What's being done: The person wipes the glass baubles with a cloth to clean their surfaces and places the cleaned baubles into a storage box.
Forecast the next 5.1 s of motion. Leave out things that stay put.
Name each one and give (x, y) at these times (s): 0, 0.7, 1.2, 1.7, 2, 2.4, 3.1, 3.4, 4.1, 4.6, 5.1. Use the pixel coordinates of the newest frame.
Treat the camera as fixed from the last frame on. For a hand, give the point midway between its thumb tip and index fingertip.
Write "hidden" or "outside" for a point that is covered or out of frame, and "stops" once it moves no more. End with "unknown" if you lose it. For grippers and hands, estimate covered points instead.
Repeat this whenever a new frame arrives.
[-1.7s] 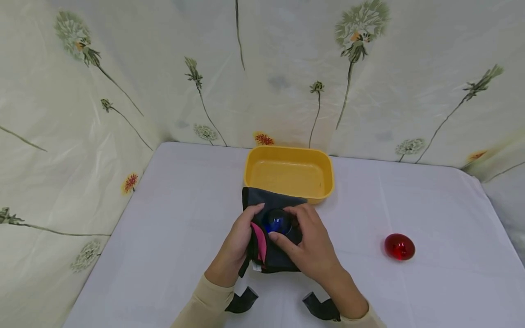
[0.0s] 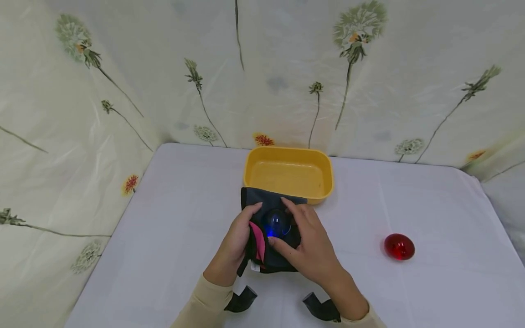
blue glass bauble: (278, 223) (279, 228) (278, 223) (280, 225) (278, 228) (280, 222) (283, 228) (307, 205) (309, 177) (301, 188) (297, 189)
left hand: (275, 203) (278, 205) (274, 202) (278, 205) (278, 205) (277, 204) (279, 206) (269, 200) (267, 198) stops
right hand: (285, 218) (286, 223) (287, 222) (287, 221) (286, 222) (287, 217) (294, 223) (321, 198) (316, 173) (307, 188) (306, 189)

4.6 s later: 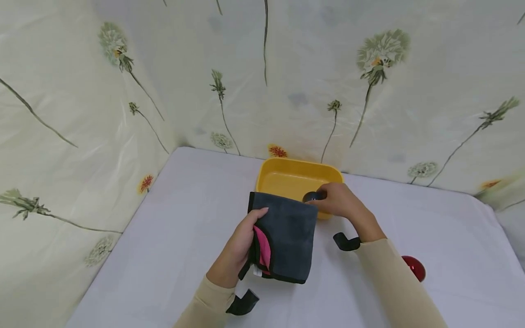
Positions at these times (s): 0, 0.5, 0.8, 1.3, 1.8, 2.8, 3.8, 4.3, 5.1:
red glass bauble: (413, 269) (413, 269) (413, 269) (413, 269) (409, 268) (372, 234) (282, 220) (288, 222) (286, 223)
right hand: (319, 201) (317, 202) (324, 196) (387, 219) (414, 258) (376, 226) (285, 220) (290, 223) (289, 221)

